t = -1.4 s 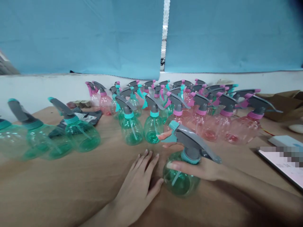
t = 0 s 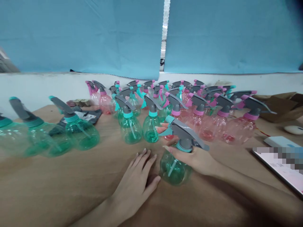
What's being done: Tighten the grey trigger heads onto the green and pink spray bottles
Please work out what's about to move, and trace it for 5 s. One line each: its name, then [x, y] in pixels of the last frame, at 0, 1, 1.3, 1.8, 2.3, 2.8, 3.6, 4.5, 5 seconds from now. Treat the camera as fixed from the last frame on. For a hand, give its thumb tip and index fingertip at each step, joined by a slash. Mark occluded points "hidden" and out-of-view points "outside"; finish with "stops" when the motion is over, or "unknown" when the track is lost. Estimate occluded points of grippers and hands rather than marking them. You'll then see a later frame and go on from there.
right hand: [168, 148]/[165, 146] [170, 148]/[163, 141] [170, 148]/[164, 146] [169, 146]/[164, 143] [170, 147]/[162, 142] [171, 148]/[166, 144] [170, 146]/[163, 135] [169, 146]/[164, 134] [171, 144]/[166, 139]

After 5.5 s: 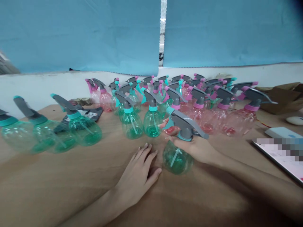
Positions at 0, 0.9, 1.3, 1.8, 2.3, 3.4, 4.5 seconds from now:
green spray bottle with grey trigger: [179, 148] [180, 147] [180, 147] [180, 148] [180, 148] [181, 147] [112, 157]
left hand: [160, 170]/[158, 153] [160, 170]/[157, 153] [160, 170]/[157, 153] [160, 170]/[157, 153] [160, 170]/[158, 153] [160, 170]/[158, 153] [115, 180]/[108, 154]
right hand: [173, 139]/[166, 134] [173, 136]/[169, 130] [172, 135]/[166, 127] [173, 135]/[170, 131] [174, 135]/[171, 134] [174, 136]/[167, 130] [76, 158]/[92, 130]

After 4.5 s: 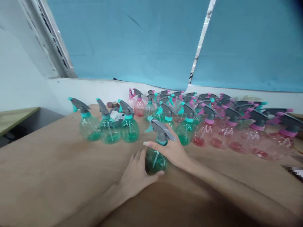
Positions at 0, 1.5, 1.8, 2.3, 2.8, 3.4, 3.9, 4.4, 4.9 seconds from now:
green spray bottle with grey trigger: [158, 151] [148, 125] [149, 125] [148, 122] stops
green spray bottle with grey trigger: [168, 121] [168, 121] [168, 121] [168, 121] [166, 129] [217, 167] [230, 165] [231, 159] [226, 151]
left hand: [159, 171]/[151, 149] [142, 153]/[141, 147] [142, 152]/[141, 146] [144, 153]/[144, 148] [151, 155]/[149, 148] [215, 190]/[201, 156] [236, 189]/[218, 157] [208, 177]/[204, 154] [197, 173]/[195, 157]
right hand: [148, 144]/[153, 126] [143, 122]/[150, 112] [146, 129]/[154, 116] [171, 129]/[176, 120] [161, 133]/[172, 125] [220, 161]/[216, 139] [229, 151]/[223, 144] [226, 145]/[228, 146] [220, 140]/[213, 130]

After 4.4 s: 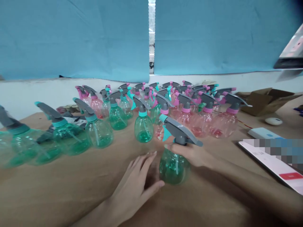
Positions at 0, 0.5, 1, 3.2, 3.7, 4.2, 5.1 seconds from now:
green spray bottle with grey trigger: [175, 158] [172, 147] [171, 146] [178, 151] stops
left hand: [161, 181]/[158, 155] [153, 177]/[152, 158] [153, 178]/[153, 159] unknown
right hand: [168, 143]/[170, 145] [167, 137]/[162, 126] [166, 138]/[166, 134] [171, 140]/[169, 136] [169, 139]/[162, 126] [168, 139]/[162, 124] [170, 140]/[162, 123]

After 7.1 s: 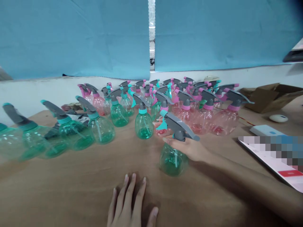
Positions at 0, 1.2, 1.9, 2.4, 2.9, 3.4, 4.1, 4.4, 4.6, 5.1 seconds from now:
right hand: [166, 140]/[158, 138] [165, 139]/[158, 130] [170, 145]/[165, 141] [162, 143]/[157, 126] [162, 143]/[157, 127] [162, 143]/[155, 130] [166, 143]/[163, 141] [166, 144]/[163, 139] [164, 144]/[157, 134] [160, 141]/[162, 139]

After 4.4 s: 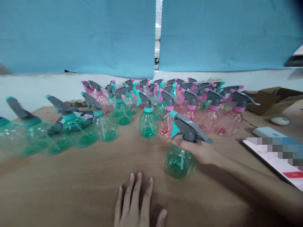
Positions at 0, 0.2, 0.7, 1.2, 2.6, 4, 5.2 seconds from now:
green spray bottle with grey trigger: [182, 153] [181, 152] [180, 153] [181, 151] [125, 122] stops
green spray bottle with grey trigger: [148, 119] [148, 119] [148, 119] [148, 119] [148, 119] [148, 127] [187, 165]
left hand: [155, 207]/[151, 180] [156, 207]/[151, 180] [156, 207]/[152, 180] [154, 217]/[151, 186] unknown
right hand: [175, 142]/[172, 137] [174, 142]/[166, 131] [168, 139]/[169, 137] [180, 157]/[183, 136] [117, 122]/[130, 114] [142, 133]/[154, 119] [180, 150]/[176, 137]

